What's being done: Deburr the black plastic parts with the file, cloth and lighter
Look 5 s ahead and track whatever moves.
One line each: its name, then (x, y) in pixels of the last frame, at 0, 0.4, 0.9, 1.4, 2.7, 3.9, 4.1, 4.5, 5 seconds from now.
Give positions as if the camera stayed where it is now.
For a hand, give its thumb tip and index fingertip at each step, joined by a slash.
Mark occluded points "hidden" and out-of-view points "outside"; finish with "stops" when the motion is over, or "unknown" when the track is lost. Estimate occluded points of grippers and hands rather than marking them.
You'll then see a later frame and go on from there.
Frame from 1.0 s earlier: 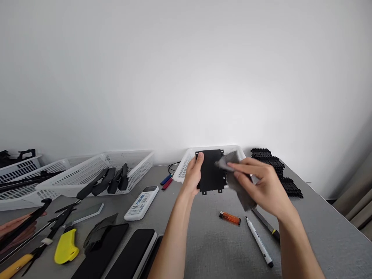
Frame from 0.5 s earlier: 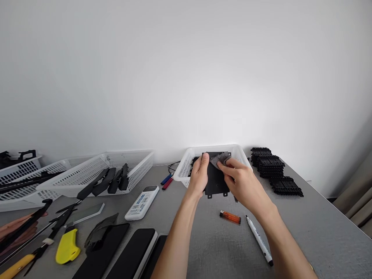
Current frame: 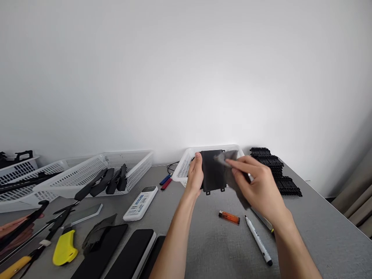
black plastic plate with tabs: (218, 178) (220, 180) (211, 167) (219, 173) (217, 159) (215, 168) (210, 165) (207, 166) (214, 169)
gray cloth: (234, 172) (220, 156) (212, 181) (237, 157) (239, 154) (231, 157) (228, 159) (227, 178) (232, 154)
right hand: (236, 172)/(221, 165) (225, 166)/(214, 157) (225, 188)/(206, 193) (241, 160)/(231, 151) (240, 154)/(236, 147) (231, 163)/(223, 152) (230, 169)/(219, 161) (229, 174)/(224, 184) (232, 161)/(224, 149)

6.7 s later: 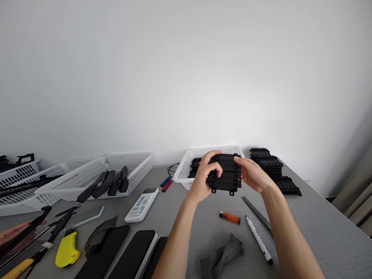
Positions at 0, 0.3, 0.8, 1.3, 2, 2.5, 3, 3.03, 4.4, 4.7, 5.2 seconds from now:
black plastic plate with tabs: (225, 173) (226, 157) (229, 158) (214, 152) (216, 151) (216, 151) (218, 152) (218, 152) (218, 155) (219, 156) (226, 159)
white marker pen: (259, 239) (259, 239) (259, 239) (259, 239) (257, 181) (238, 157) (236, 160) (236, 160) (239, 165) (243, 163) (241, 160)
left hand: (219, 176)/(219, 178) (207, 156)/(212, 150) (221, 164)/(223, 156) (209, 159)/(209, 153) (211, 159)/(211, 154) (211, 159)/(210, 153) (214, 159)/(213, 153) (214, 159)/(213, 153) (215, 161)/(214, 157) (216, 160)/(215, 158) (223, 164)/(220, 159)
right hand: (233, 157)/(230, 165) (239, 152)/(235, 155) (239, 153)/(236, 159) (245, 209)/(246, 210) (255, 184)/(255, 167) (226, 156)/(224, 166) (224, 160)/(225, 168) (224, 160)/(225, 168) (227, 163)/(223, 160) (232, 160)/(227, 154) (235, 157)/(229, 147)

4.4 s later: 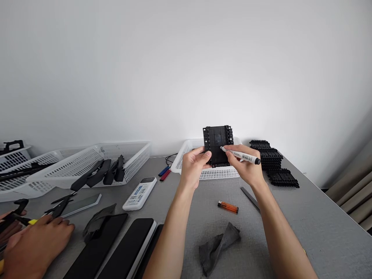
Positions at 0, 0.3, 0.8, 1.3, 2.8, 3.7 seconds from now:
black plastic plate with tabs: (218, 145) (219, 146) (227, 149) (221, 148) (229, 176) (199, 167)
white marker pen: (241, 156) (246, 153) (244, 150) (253, 145) (254, 214) hidden
left hand: (215, 151)/(214, 147) (216, 150)/(214, 148) (223, 154)/(219, 150) (218, 152)/(216, 152) (227, 161)/(226, 159) (195, 166)/(193, 164)
right hand: (228, 153)/(223, 151) (233, 150)/(228, 144) (236, 148)/(231, 137) (242, 146)/(240, 137) (244, 168)/(247, 180) (202, 164)/(205, 165)

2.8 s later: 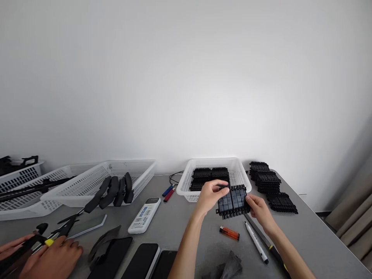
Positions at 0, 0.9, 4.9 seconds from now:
black plastic plate with tabs: (232, 201) (203, 187) (205, 181)
left hand: (231, 189)/(231, 185) (199, 186)/(197, 183) unknown
right hand: (246, 195)/(249, 206) (205, 184)/(209, 184) unknown

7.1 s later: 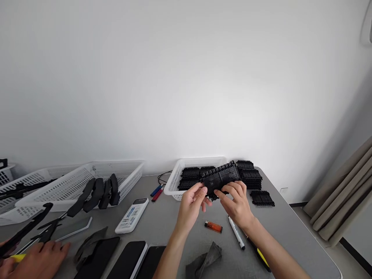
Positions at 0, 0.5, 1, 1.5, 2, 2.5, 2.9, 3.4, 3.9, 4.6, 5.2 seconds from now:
black plastic plate with tabs: (220, 180) (214, 176) (210, 177) (209, 177) (210, 177) (210, 175) (209, 176) (209, 175) (216, 179) stops
orange lighter: (213, 226) (213, 226) (210, 224) (231, 177) (230, 175) (230, 175) (230, 175) (224, 180) (203, 195) (205, 197) (209, 191)
left hand: (209, 187)/(211, 188) (200, 179)/(200, 177) (197, 179)/(198, 178) (195, 180)/(195, 177) (198, 178)/(197, 176) (198, 178)/(197, 174) (199, 182)/(200, 176) (199, 181)/(199, 176) (205, 187)/(204, 190) stops
right hand: (224, 196)/(214, 193) (222, 209)/(218, 203) (212, 226)/(209, 227) (233, 171)/(227, 172) (224, 173)/(224, 175) (224, 173)/(224, 174) (224, 174)/(224, 175) (222, 178)/(220, 184) (206, 186)/(205, 201) (208, 190)/(208, 200) (212, 186)/(212, 195)

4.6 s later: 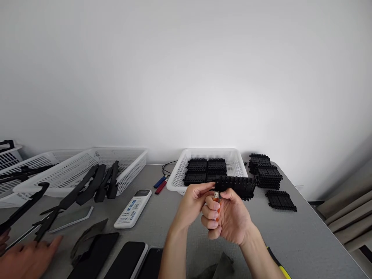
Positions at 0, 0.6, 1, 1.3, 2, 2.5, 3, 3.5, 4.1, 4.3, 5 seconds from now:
black plastic plate with tabs: (235, 187) (232, 184) (223, 180) (221, 180) (231, 185) (220, 172) (225, 173) (226, 183) (220, 178) (221, 178) (231, 182)
orange lighter: (217, 208) (223, 200) (232, 193) (239, 191) (218, 204) (250, 183) (250, 179) (245, 180) (248, 189) (232, 195) (230, 198)
left hand: (215, 192)/(217, 196) (213, 190)/(216, 193) (209, 188)/(212, 181) (206, 188)/(209, 179) (213, 190)/(216, 196) (208, 182)/(207, 173) (221, 191)/(219, 177) (216, 187)/(219, 176) (213, 184)/(214, 174) (214, 186)/(216, 176) (217, 193)/(221, 180)
right hand: (220, 196)/(220, 209) (227, 191)/(226, 204) (237, 185)/(237, 197) (245, 184)/(243, 194) (222, 194)/(221, 207) (240, 181)/(246, 189) (240, 173)/(244, 184) (236, 176)/(235, 179) (253, 181)/(246, 193) (235, 184)/(230, 199) (229, 193)/(229, 202)

